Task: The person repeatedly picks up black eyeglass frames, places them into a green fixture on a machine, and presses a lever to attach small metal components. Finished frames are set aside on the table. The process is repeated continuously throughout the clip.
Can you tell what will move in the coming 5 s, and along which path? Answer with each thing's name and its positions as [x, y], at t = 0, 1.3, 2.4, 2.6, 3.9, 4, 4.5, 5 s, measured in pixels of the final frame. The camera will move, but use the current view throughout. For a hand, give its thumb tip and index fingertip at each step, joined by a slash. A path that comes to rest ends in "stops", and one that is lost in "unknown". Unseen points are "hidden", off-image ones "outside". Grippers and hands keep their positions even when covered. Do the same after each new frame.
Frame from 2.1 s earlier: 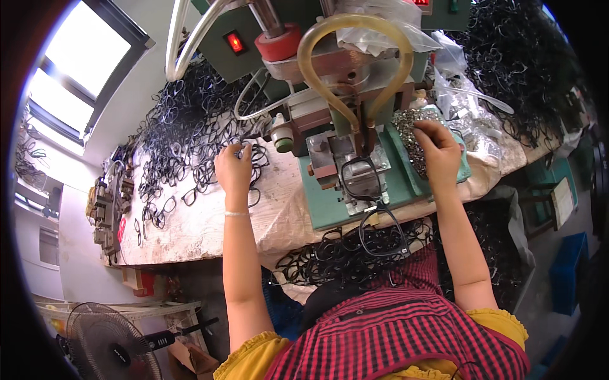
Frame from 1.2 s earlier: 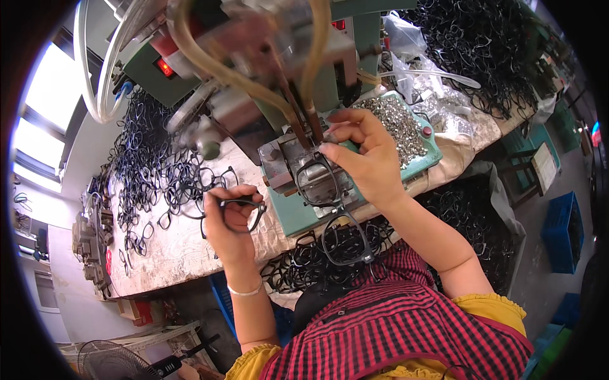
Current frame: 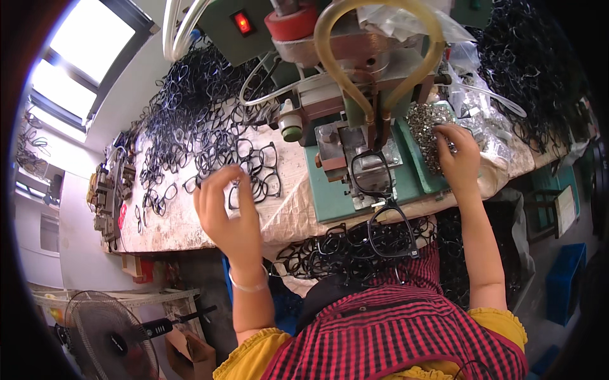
black eyeglass frame: [253, 192] [257, 186] [375, 204] [375, 204] hidden hidden hidden hidden
black eyeglass frame: hidden hidden [250, 209] [239, 215] [367, 204] [374, 194] [375, 198] [377, 206]
left hand: [252, 181]/[251, 174] [237, 199]/[243, 190] [184, 204]/[180, 203] [228, 207]/[222, 209] [399, 259]/[370, 259] [406, 245]/[384, 245] [410, 254]/[391, 242] [244, 163]/[241, 161]
right hand: [438, 136]/[438, 130] [376, 146]/[388, 104] [449, 128]/[449, 123] [434, 127]/[435, 121] [388, 159]/[390, 117] [415, 149]/[416, 127] [423, 136]/[423, 130] [438, 142]/[438, 135]

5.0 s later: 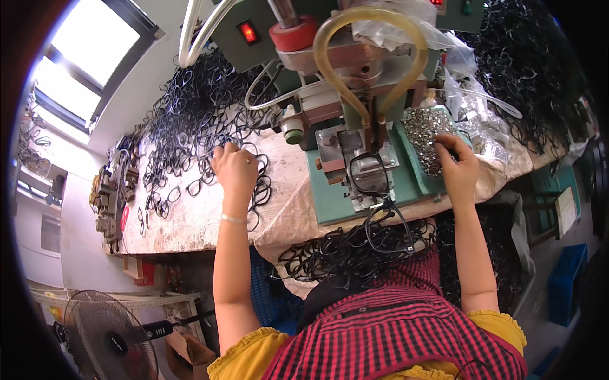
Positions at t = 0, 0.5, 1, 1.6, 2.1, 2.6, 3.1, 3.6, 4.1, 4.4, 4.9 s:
black eyeglass frame: [228, 157] [247, 177] [264, 167] [376, 206] [377, 206] [377, 206] [377, 206] hidden hidden hidden hidden
black eyeglass frame: hidden hidden hidden [289, 182] [289, 182] [263, 178] [269, 180] [307, 194] [380, 202] stops
left hand: [252, 163]/[249, 161] [249, 164]/[247, 164] [239, 175]/[243, 164] [380, 212]/[387, 204] [218, 203]/[213, 193] [260, 180]/[260, 169] [261, 173]/[267, 168] [317, 226]/[312, 217] [381, 209]/[388, 200] [307, 237]/[306, 223] [276, 188]/[268, 183]
right hand: [440, 147]/[440, 140] [443, 168]/[444, 160] [379, 148]/[389, 118] [435, 152]/[439, 146] [457, 144]/[458, 139] [464, 169]/[466, 163] [386, 150]/[395, 123] [384, 161]/[390, 120] [423, 155]/[425, 150] [456, 146]/[453, 138] [436, 141]/[435, 133]

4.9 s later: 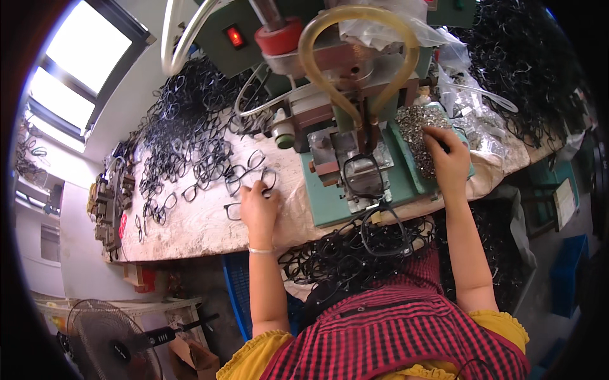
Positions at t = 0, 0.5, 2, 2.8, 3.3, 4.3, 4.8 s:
black eyeglass frame: [264, 188] [255, 172] [376, 207] [376, 207] [376, 207] hidden hidden
black eyeglass frame: [242, 210] [242, 210] [242, 210] [246, 187] [257, 165] [377, 205] [377, 205]
left hand: [271, 193]/[263, 188] [256, 177]/[256, 169] [224, 219]/[214, 205] [248, 181]/[244, 183] [234, 171]/[236, 148] [305, 184]/[285, 161] [311, 161]/[306, 152]
right hand: [430, 139]/[429, 131] [394, 152]/[393, 143] [432, 147]/[434, 143] [432, 166]/[433, 157] [370, 148]/[380, 113] [474, 142]/[465, 133] [450, 126]/[442, 115]

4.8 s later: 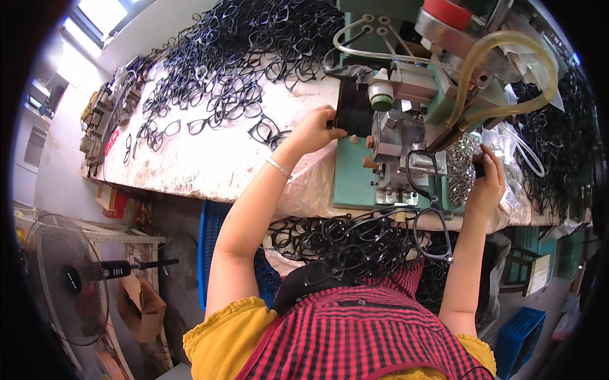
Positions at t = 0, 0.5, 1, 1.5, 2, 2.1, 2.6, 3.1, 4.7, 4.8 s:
black eyeglass frame: [268, 135] [293, 130] [262, 120] [432, 203] [430, 205] [430, 205] [430, 205] [430, 205] hidden hidden
black eyeglass frame: hidden hidden [274, 158] [274, 158] [274, 158] [274, 158] [274, 158] [273, 140] [428, 204] [428, 204]
left hand: [343, 135]/[341, 125] [305, 140]/[305, 130] [254, 103]/[264, 99] [430, 180]/[436, 206] [367, 178]/[364, 178] [350, 152]/[327, 127] [355, 133]/[320, 100] [269, 137]/[265, 142] [359, 139]/[326, 100] [362, 136]/[331, 96]
right hand: [486, 160]/[484, 148] [471, 182]/[474, 172] [431, 149]/[447, 123] [462, 172]/[468, 163] [461, 169]/[465, 164] [469, 168]/[471, 165] [479, 171]/[480, 164] [443, 158]/[447, 144] [489, 161]/[485, 152] [484, 154]/[481, 144]

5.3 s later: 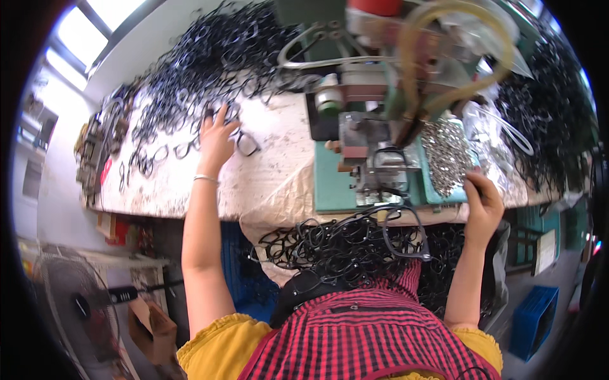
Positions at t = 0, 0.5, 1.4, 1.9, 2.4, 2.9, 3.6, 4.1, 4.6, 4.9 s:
black eyeglass frame: [238, 137] [241, 133] [397, 201] [398, 203] [398, 203] [398, 203] hidden hidden hidden hidden
black eyeglass frame: hidden hidden hidden [222, 120] [247, 145] [209, 124] [398, 197] [391, 207] stops
black eyeglass frame: hidden hidden hidden hidden hidden hidden hidden [199, 170] [242, 142] [241, 130]
left hand: [228, 138]/[238, 122] [231, 124]/[239, 123] [388, 184]/[405, 213] [220, 122]/[225, 111] [250, 147]/[250, 140] [214, 116]/[212, 105] [405, 179]/[413, 192] [260, 164]/[259, 162] [242, 138]/[237, 135] [239, 118]/[239, 121]
right hand: [465, 183]/[467, 175] [405, 143]/[419, 117] [434, 156]/[436, 149] [450, 146]/[452, 141] [455, 180]/[457, 172] [402, 144]/[414, 118] [446, 162]/[449, 155] [475, 163]/[473, 151] [460, 170]/[462, 164] [448, 179]/[449, 167]

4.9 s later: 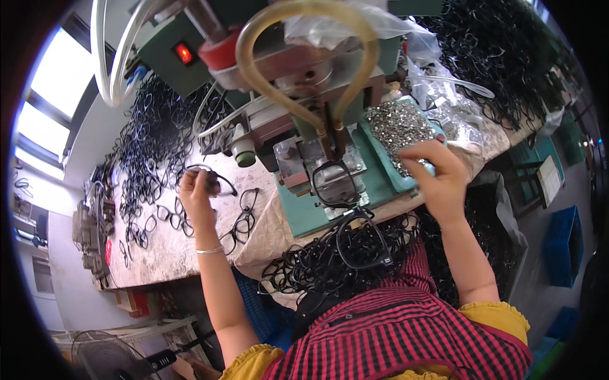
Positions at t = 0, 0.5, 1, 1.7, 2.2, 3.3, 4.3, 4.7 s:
black eyeglass frame: [209, 180] [207, 178] [351, 208] [357, 207] [357, 207] hidden hidden hidden
black eyeglass frame: [235, 234] [235, 234] [235, 234] [235, 234] [237, 222] [268, 199] [224, 198] [209, 157]
left hand: [203, 171]/[205, 173] [195, 187]/[198, 175] [355, 218]/[360, 210] [269, 149]/[216, 141] [234, 196]/[228, 205] [275, 203]/[277, 189] [207, 206]/[216, 192] [209, 164]/[212, 145]
right hand: [409, 163]/[406, 151] [345, 151]/[354, 111] [400, 144]/[400, 130] [410, 131]/[409, 125] [439, 162]/[440, 156] [358, 163]/[359, 122] [401, 117]/[399, 111] [347, 151]/[342, 143]

